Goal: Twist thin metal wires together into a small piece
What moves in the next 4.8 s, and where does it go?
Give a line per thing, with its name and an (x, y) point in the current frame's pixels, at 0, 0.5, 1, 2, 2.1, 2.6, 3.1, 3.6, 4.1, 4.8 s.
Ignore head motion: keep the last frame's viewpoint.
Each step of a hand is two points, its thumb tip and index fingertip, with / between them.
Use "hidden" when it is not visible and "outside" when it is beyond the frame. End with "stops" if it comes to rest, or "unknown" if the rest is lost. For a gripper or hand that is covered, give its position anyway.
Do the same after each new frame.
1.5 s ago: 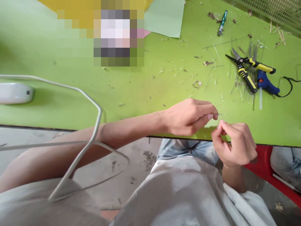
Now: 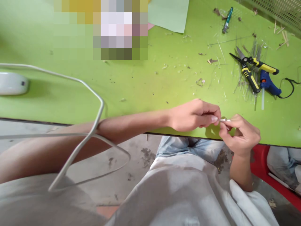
thin silver wire bundle: (223, 120) (227, 113) (225, 133) (215, 84) (216, 87) (219, 91) (220, 95) (222, 96) (224, 107) (220, 92)
left hand: (219, 120)/(214, 127) (222, 118)/(228, 113) (221, 136)/(225, 137) (226, 76)/(215, 85) (229, 82)/(215, 89) (228, 87)/(216, 93) (228, 92)/(219, 95) (229, 100)/(222, 99) (229, 111)/(223, 112) (224, 91)/(218, 94)
right hand: (221, 123)/(220, 125) (226, 117)/(225, 119) (223, 139)/(216, 142) (216, 90)/(208, 90) (216, 93)/(211, 90) (221, 95)/(219, 86) (216, 99)/(217, 99) (219, 93)/(221, 102) (214, 98)/(213, 99) (219, 96)/(217, 91)

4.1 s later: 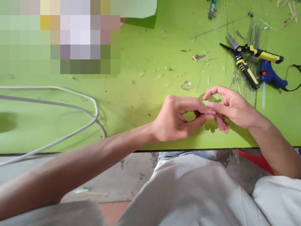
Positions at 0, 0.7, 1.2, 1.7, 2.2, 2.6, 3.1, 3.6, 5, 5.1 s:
thin silver wire bundle: (214, 114) (208, 97) (209, 99) (211, 100) (208, 104) (209, 102) (206, 114) (209, 96) (213, 93) (212, 91)
left hand: (220, 121)/(214, 121) (210, 97)/(206, 99) (209, 103)/(208, 101) (213, 106)/(213, 106) (209, 109)/(208, 112) (209, 109)/(213, 103) (205, 110)/(205, 113) (202, 101)/(196, 100) (217, 100)/(203, 101) (218, 101)/(203, 101)
right hand: (201, 105)/(203, 103) (208, 101)/(205, 96) (207, 101)/(199, 98) (209, 103)/(208, 108) (200, 110)/(209, 112) (205, 105)/(213, 114) (207, 121)/(219, 125) (205, 98)/(215, 107) (209, 100)/(201, 89) (210, 100)/(200, 89)

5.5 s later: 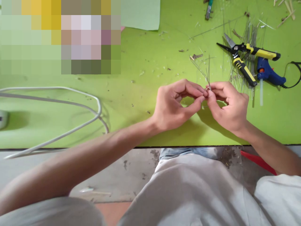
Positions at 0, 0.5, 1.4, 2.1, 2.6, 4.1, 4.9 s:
thin silver wire bundle: (208, 87) (208, 91) (210, 102) (208, 96) (205, 97) (199, 98) (206, 100)
left hand: (206, 99)/(201, 100) (210, 108)/(205, 104) (207, 109)/(207, 111) (216, 102)/(210, 101) (213, 96)/(201, 103) (217, 112)/(196, 107) (215, 115)/(208, 106)
right hand: (208, 93)/(202, 88) (211, 96)/(207, 103) (206, 104)/(220, 114) (210, 101)/(211, 109) (205, 102)/(204, 98) (203, 107)/(202, 107) (208, 104)/(211, 111)

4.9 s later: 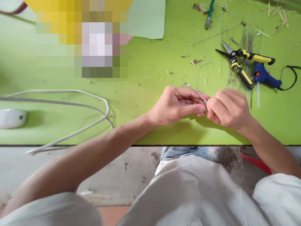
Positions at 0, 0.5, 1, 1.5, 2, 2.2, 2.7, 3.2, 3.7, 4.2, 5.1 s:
thin silver wire bundle: (205, 100) (206, 104) (205, 100) (204, 100) (206, 114) (205, 105) (206, 106) (208, 97) (206, 101) stops
left hand: (213, 114)/(207, 107) (215, 113)/(204, 99) (213, 104)/(200, 99) (208, 103)/(202, 101) (208, 113)/(208, 113) (206, 111)/(205, 110) (210, 106)/(201, 108) (139, 70)/(122, 68) (126, 73)/(114, 71) (118, 69)/(114, 70) (199, 103)/(205, 104)
right hand: (207, 105)/(210, 111) (208, 106)/(210, 115) (207, 101)/(212, 111) (202, 102)/(207, 111) (202, 114)/(212, 122) (203, 109)/(207, 121) (206, 116)/(206, 117) (206, 101)/(213, 107) (206, 103)/(213, 109) (205, 107)/(217, 110) (203, 104)/(209, 108)

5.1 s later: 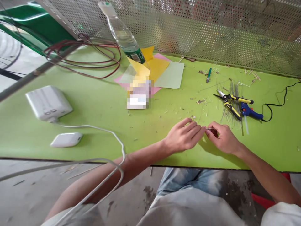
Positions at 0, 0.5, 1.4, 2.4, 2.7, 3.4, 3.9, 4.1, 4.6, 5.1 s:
left hand: (201, 131)/(205, 131) (208, 129)/(207, 127) (207, 128)/(208, 126) (205, 129)/(204, 129) (206, 135)/(207, 137) (209, 134)/(204, 129) (208, 134)/(198, 140) (205, 131)/(194, 139) (209, 128)/(195, 138) (207, 129)/(199, 138)
right hand: (203, 131)/(208, 134) (208, 128)/(208, 133) (207, 130)/(206, 130) (207, 130)/(206, 131) (206, 134)/(208, 130) (205, 131)/(206, 131) (207, 133)/(202, 136) (204, 137)/(201, 140) (207, 134)/(203, 134) (203, 135)/(203, 130)

